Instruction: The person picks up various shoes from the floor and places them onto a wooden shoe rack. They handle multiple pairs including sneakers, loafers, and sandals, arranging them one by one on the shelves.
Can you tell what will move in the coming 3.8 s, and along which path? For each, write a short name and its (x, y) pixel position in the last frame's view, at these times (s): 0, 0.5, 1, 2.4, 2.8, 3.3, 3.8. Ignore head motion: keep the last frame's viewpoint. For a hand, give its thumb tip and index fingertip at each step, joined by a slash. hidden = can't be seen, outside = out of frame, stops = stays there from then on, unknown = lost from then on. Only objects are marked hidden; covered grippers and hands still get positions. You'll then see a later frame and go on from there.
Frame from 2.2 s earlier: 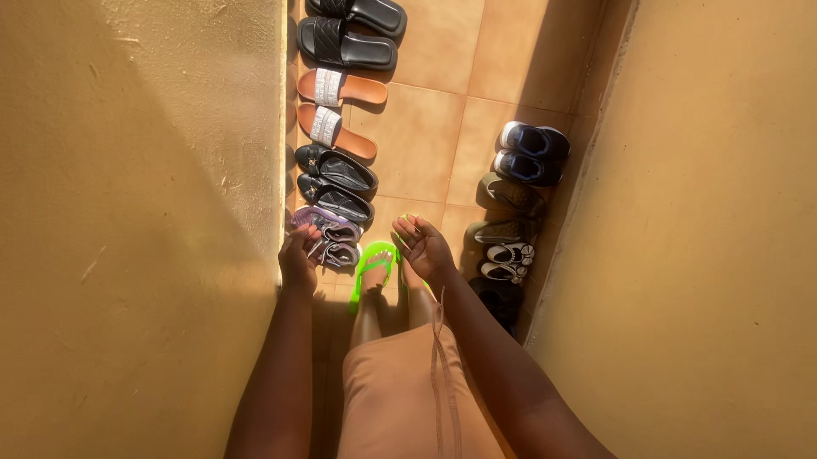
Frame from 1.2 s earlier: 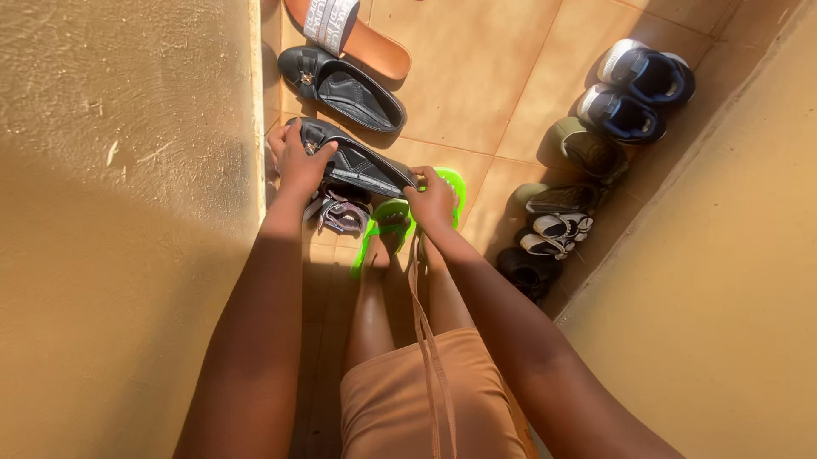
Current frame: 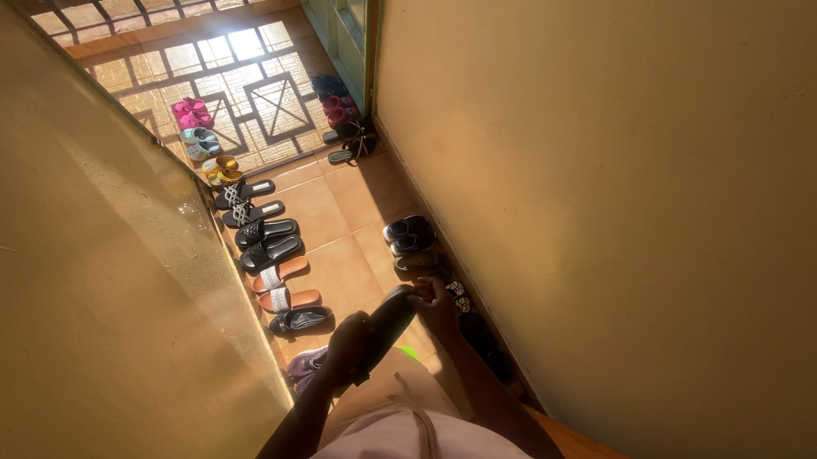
black loafer with gold ornament: (382, 331) (446, 330) (528, 422) outside outside outside outside
left hand: (369, 324)/(368, 323) (440, 323)/(438, 319) (524, 420)/(527, 408) outside outside outside outside
right hand: (410, 297)/(420, 281) (441, 364)/(446, 346) outside/(516, 454) outside outside outside outside

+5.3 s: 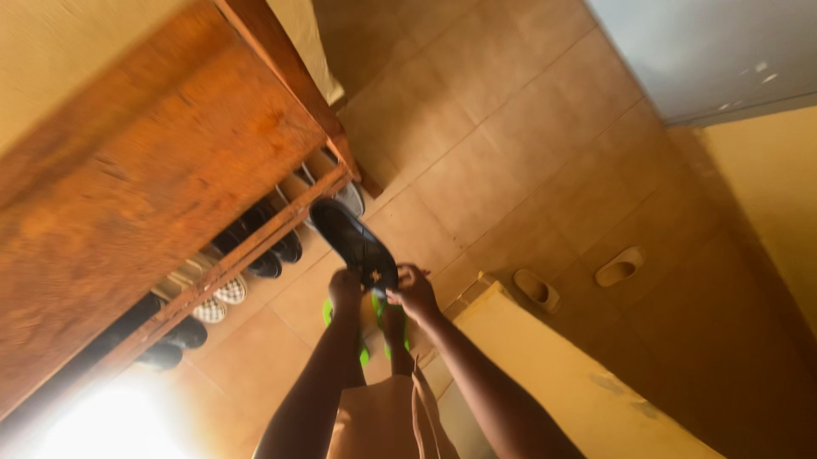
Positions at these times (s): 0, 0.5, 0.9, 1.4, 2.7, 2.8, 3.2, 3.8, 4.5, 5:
black loafer with gold ornament: (355, 245) (332, 176) (335, 174) (327, 172) (334, 209) (334, 209) (334, 209) (334, 209) (334, 209) hidden
left hand: (360, 268)/(359, 270) (339, 198)/(336, 203) (340, 197)/(336, 201) (335, 204)/(327, 201) (233, 424)/(256, 378) outside/(234, 410) outside outside outside outside
right hand: (388, 291)/(394, 268) (361, 222)/(376, 192) (360, 217)/(362, 198) (362, 213)/(362, 199) (401, 376)/(370, 369) (388, 395)/(349, 390) outside outside outside outside

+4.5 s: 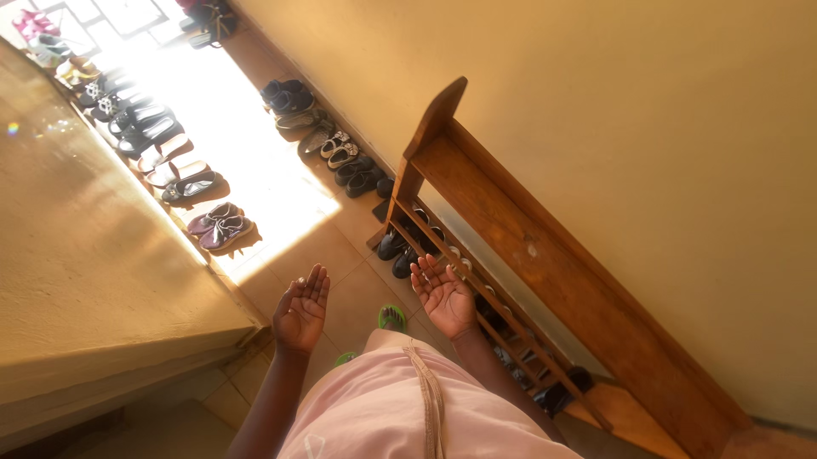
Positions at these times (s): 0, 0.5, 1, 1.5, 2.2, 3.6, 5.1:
black loafer with gold ornament: (193, 186) (193, 186) (193, 186) (193, 186) (193, 186) (91, 194) (173, 171)
left hand: (292, 284)/(303, 277) (244, 283)/(252, 281) (198, 273)/(206, 256) (123, 249)/(126, 241) (12, 251)/(12, 236) (29, 183)/(23, 201) (59, 167)/(62, 164)
right hand: (450, 267)/(429, 258) (351, 227)/(329, 234) (285, 202)/(261, 219) (254, 102)/(231, 110) (100, 112)/(89, 126) (83, 154)/(99, 151) (149, 104)/(146, 98)

